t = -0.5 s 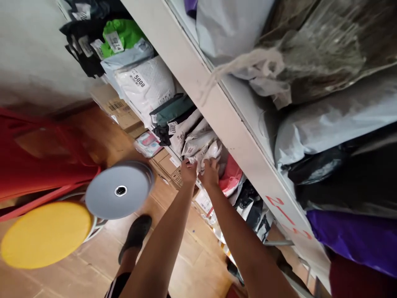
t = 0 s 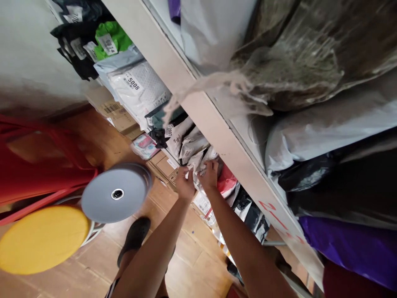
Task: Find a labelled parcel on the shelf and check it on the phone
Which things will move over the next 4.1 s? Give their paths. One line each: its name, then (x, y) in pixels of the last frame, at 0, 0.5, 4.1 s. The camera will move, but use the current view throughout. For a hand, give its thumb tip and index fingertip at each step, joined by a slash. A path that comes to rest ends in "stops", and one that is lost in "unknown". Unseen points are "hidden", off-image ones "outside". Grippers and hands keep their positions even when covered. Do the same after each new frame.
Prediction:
small white parcel labelled 7008: (194, 168) (162, 206) (203, 257)
left hand: (192, 171)/(190, 174) (156, 214)/(151, 214) (221, 240)/(216, 228)
right hand: (200, 172)/(203, 164) (193, 169)/(201, 153) (257, 227)/(261, 224)

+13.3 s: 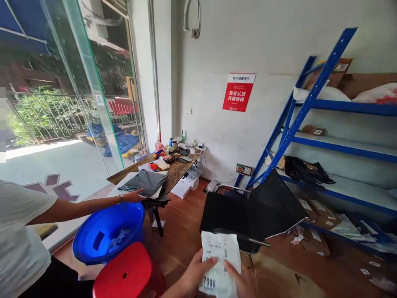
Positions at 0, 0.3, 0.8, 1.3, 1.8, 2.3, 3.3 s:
small white parcel labelled 7008: (220, 263) (195, 178) (178, 144) (178, 148) (181, 162) (181, 159) (183, 150)
smartphone with lit screen and white cable: hidden (186, 157) (186, 157) (186, 157) (186, 157) (186, 157) (186, 149)
left hand: (217, 258)/(219, 252) (193, 176)/(192, 178) (177, 142)/(178, 147) (179, 146)/(177, 150) (182, 159)/(180, 162) (183, 156)/(180, 158) (184, 145)/(185, 147)
right hand: (221, 244)/(221, 243) (198, 177)/(198, 177) (181, 143)/(180, 144) (180, 144)/(179, 148) (188, 156)/(188, 153) (188, 156)/(188, 154) (190, 145)/(187, 144)

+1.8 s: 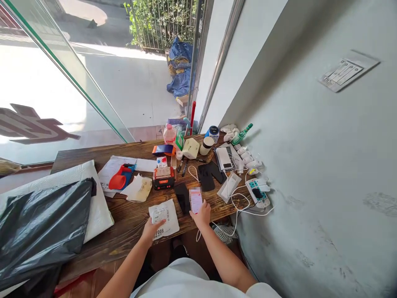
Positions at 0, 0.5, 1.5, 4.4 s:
small white parcel labelled 7008: (164, 219) (164, 218) (160, 228) (160, 228)
smartphone with lit screen and white cable: (196, 201) (197, 200) (184, 219) (187, 217)
left hand: (165, 218)/(161, 216) (165, 224)/(161, 215) (176, 215)/(184, 212) (182, 202)/(186, 205)
right hand: (192, 211)/(205, 200) (193, 212)/(203, 202) (191, 234)/(192, 214) (201, 224)/(196, 211)

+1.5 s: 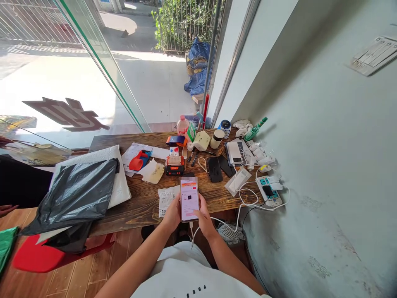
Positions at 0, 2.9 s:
left hand: (182, 192)/(189, 192) (187, 181)/(192, 185)
right hand: (194, 210)/(196, 194) (204, 202)/(200, 192)

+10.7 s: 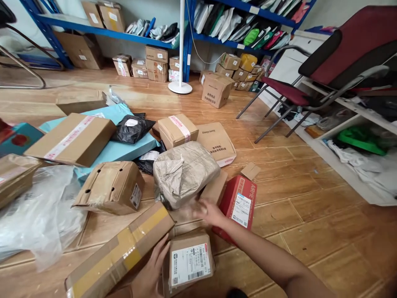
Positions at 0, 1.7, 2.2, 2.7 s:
cardboard box with blue print and shipping label: (189, 262) hidden (204, 259) hidden
plain flat cardboard box: (250, 172) (252, 170) (232, 219) (224, 275)
right hand: (197, 218)/(200, 206) (242, 170)/(260, 172) (253, 206)/(233, 196) (226, 216)/(248, 202)

